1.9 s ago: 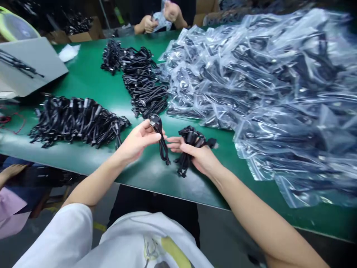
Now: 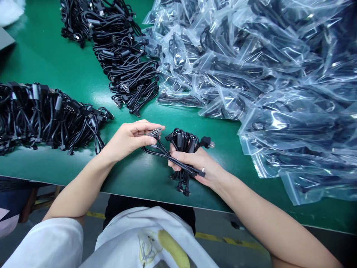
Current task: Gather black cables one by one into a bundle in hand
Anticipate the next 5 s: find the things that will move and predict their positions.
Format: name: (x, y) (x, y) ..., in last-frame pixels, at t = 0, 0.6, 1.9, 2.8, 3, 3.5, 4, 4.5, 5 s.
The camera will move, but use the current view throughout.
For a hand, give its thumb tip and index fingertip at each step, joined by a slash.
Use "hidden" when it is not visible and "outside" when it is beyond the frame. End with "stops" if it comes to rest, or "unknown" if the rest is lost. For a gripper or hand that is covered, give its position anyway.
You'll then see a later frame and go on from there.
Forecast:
bundle of black cables: (184, 153) (210, 135) (213, 138) (208, 154) (196, 148) (186, 149) (185, 149) (188, 148) (184, 154)
coiled black cable: (170, 156) (186, 135) hidden hidden hidden hidden hidden hidden hidden
coiled black cable: hidden hidden hidden (165, 137) (163, 136) (158, 140) (160, 141) (165, 134) (168, 147)
left hand: (159, 143)/(163, 129) (176, 165)/(168, 147) (132, 136)/(131, 130) (169, 148)/(170, 137) (150, 124)/(152, 116) (155, 131)/(147, 121) (155, 131)/(152, 118) (159, 132)/(151, 111) (164, 137)/(158, 125)
right hand: (169, 154)/(173, 154) (183, 136)/(189, 129) (193, 131)/(194, 121) (178, 151)/(175, 143) (174, 152)/(171, 145) (168, 156)/(170, 148) (169, 155)/(168, 147) (171, 151)/(168, 143) (169, 157)/(165, 150)

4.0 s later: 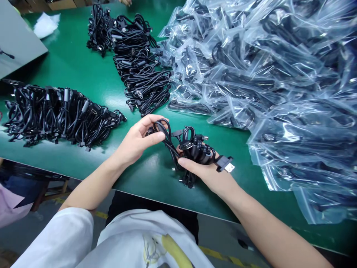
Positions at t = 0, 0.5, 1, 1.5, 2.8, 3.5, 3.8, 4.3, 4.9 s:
bundle of black cables: (194, 153) (196, 152) (192, 156) (204, 137) (210, 136) (148, 44) (91, 70) (94, 73) (98, 70)
coiled black cable: (170, 144) (175, 138) (177, 150) hidden hidden hidden hidden hidden hidden
left hand: (167, 134)/(164, 122) (170, 136)/(163, 116) (174, 140)/(169, 130) (188, 169)/(182, 156) (184, 162)/(179, 151) (179, 161)/(180, 141) (185, 162)/(181, 149) unknown
right hand: (177, 157)/(177, 150) (180, 154)/(177, 147) (178, 159)/(173, 153) (197, 138)/(197, 136) (199, 145)/(199, 136) (138, 58)/(135, 48) (87, 67)/(84, 65) (91, 75)/(83, 65) (158, 145)/(160, 144)

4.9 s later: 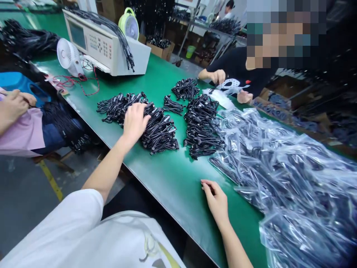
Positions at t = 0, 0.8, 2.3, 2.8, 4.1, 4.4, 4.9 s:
bundle of black cables: hidden (231, 182) (215, 185) (220, 189) (247, 207) (238, 206) (240, 205)
coiled black cable: hidden hidden hidden hidden hidden (195, 134) (228, 186)
left hand: (152, 119)/(152, 112) (228, 181)/(225, 174) (223, 180)/(217, 174) (223, 180)/(219, 171) (179, 136)/(176, 129) (200, 146)/(197, 136) (228, 185)/(223, 174)
right hand: (204, 182)/(201, 182) (223, 188)/(216, 185) (211, 191)/(207, 192) (221, 189)/(212, 190) (234, 193)/(229, 192) (228, 192)/(218, 189) (233, 194)/(218, 195)

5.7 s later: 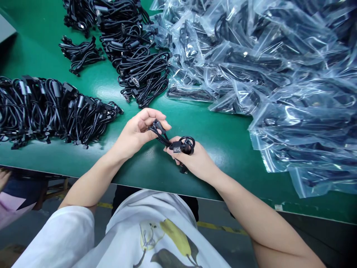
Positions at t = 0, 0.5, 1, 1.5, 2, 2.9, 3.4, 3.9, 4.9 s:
bundle of black cables: (183, 151) (203, 141) (193, 146) (192, 154) (193, 147) (216, 136) (201, 144) (191, 150) (188, 150)
coiled black cable: (164, 137) (184, 138) (180, 133) (180, 150) hidden hidden hidden hidden hidden
coiled black cable: hidden hidden hidden hidden hidden hidden hidden (70, 120) (172, 142)
left hand: (166, 131)/(162, 119) (170, 133)/(169, 119) (171, 131)/(162, 125) (174, 132)/(172, 133) (165, 130)/(175, 123) (186, 155)/(180, 158) (94, 133)/(93, 128) (69, 130)/(73, 125) (178, 143)/(166, 134)
right hand: (163, 151)/(167, 152) (184, 135)/(174, 141) (172, 142)/(172, 142) (172, 147)/(166, 159) (184, 135)/(174, 145) (203, 133)/(201, 117) (183, 137)/(185, 131) (173, 145)/(170, 138) (171, 149)/(170, 151)

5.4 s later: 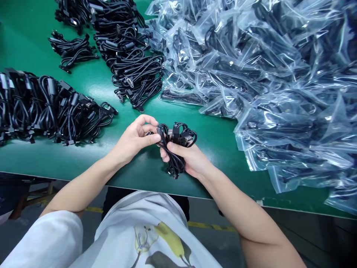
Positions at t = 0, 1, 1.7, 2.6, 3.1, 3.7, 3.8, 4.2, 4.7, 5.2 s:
bundle of black cables: (178, 147) (206, 132) (212, 134) (205, 138) (187, 143) (176, 145) (177, 145) (176, 146) (176, 149) (178, 152)
coiled black cable: hidden hidden hidden (96, 119) (166, 138) (158, 146) (158, 145) (160, 142) (162, 145) (164, 148)
left hand: (164, 136)/(156, 127) (176, 164)/(170, 153) (172, 154)/(167, 148) (106, 124)/(102, 113) (164, 127)/(158, 121) (160, 131)/(147, 119) (160, 131)/(147, 117) (157, 127)/(143, 114) (153, 125)/(154, 113) (144, 122)/(156, 119)
right hand: (166, 143)/(161, 143) (196, 124)/(194, 122) (202, 134)/(199, 121) (194, 134)/(195, 134) (169, 149)/(169, 141) (160, 151)/(164, 149) (160, 150)/(165, 147) (161, 147)/(165, 144) (163, 149)/(165, 146) (168, 154)/(165, 149)

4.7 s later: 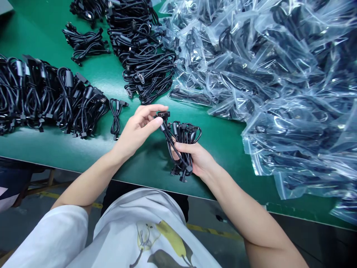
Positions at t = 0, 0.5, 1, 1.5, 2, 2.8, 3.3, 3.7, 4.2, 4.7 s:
bundle of black cables: (185, 147) (189, 148) (187, 145) (219, 131) (221, 131) (224, 136) (196, 143) (202, 140) (198, 139) (190, 140)
coiled black cable: (172, 141) (175, 144) (170, 143) (202, 121) (188, 118) (190, 129) hidden hidden hidden hidden
coiled black cable: (116, 117) (116, 117) (116, 117) (116, 117) (116, 117) (116, 117) (116, 117) (135, 120) (177, 126) (169, 123)
left hand: (165, 120)/(166, 109) (158, 116)/(168, 115) (141, 99)/(169, 116) (184, 166)/(176, 151) (186, 151)/(180, 158) (187, 161)/(186, 169) (141, 144)/(141, 139) (131, 127)/(134, 112) (175, 123)/(177, 120) (176, 127)/(170, 120)
right hand: (173, 145)/(173, 143) (180, 150)/(174, 146) (174, 150)/(171, 144) (195, 132)/(197, 126) (204, 130)/(201, 127) (196, 140)/(201, 132) (183, 145)/(183, 133) (183, 150)/(182, 131) (178, 144)/(180, 140) (167, 147)/(170, 141)

